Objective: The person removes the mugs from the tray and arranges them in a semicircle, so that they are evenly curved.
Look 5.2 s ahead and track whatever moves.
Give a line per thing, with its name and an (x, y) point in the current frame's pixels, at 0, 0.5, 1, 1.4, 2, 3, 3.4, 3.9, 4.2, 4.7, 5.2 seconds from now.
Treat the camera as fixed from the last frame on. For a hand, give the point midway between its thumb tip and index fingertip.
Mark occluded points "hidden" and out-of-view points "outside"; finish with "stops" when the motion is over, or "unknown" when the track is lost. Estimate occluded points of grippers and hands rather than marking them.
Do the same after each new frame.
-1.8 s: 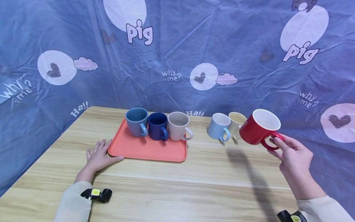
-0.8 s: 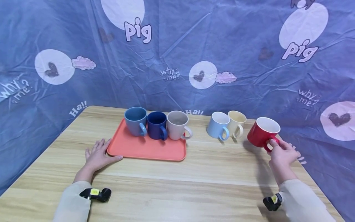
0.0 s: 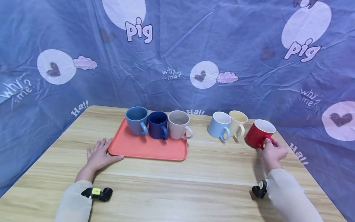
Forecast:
right hand: (273, 139) (268, 137) (265, 136) (265, 136) (263, 134) (268, 117) (249, 109) (221, 116) (210, 122) (195, 127) (191, 128)

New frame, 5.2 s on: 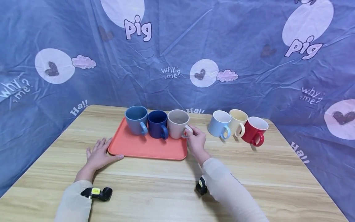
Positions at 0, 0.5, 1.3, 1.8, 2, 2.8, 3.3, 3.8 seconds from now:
light grey mug: (178, 124) (178, 124) (180, 122) (185, 119) (190, 119) (203, 126) (206, 129) (209, 130)
right hand: (191, 128) (190, 127) (192, 126) (199, 123) (204, 124) (218, 131) (222, 135) (225, 136)

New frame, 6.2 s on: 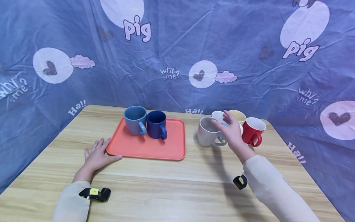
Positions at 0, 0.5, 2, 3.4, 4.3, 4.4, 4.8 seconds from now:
navy blue mug: (156, 125) (156, 125) (157, 125) (161, 133) (163, 124) (165, 122) (175, 111)
right hand: (222, 116) (204, 110) (165, 129) (171, 137) (176, 126) (178, 124) (189, 112)

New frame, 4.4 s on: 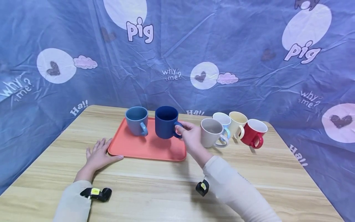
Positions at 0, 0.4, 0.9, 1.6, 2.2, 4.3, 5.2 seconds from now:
navy blue mug: (166, 122) (176, 112) (200, 102) (242, 100) (273, 111) hidden (273, 145)
right hand: (179, 124) (191, 113) (216, 103) (261, 101) (291, 115) unknown

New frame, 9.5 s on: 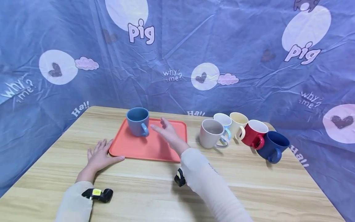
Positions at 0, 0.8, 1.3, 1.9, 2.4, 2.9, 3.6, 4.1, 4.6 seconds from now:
teal blue mug: (138, 121) (138, 121) (139, 122) (142, 127) (145, 130) (150, 132) (154, 133) (172, 130) (190, 135)
right hand: (159, 122) (147, 127) (147, 128) (152, 131) (157, 134) (161, 136) (168, 136) (188, 135) (208, 141)

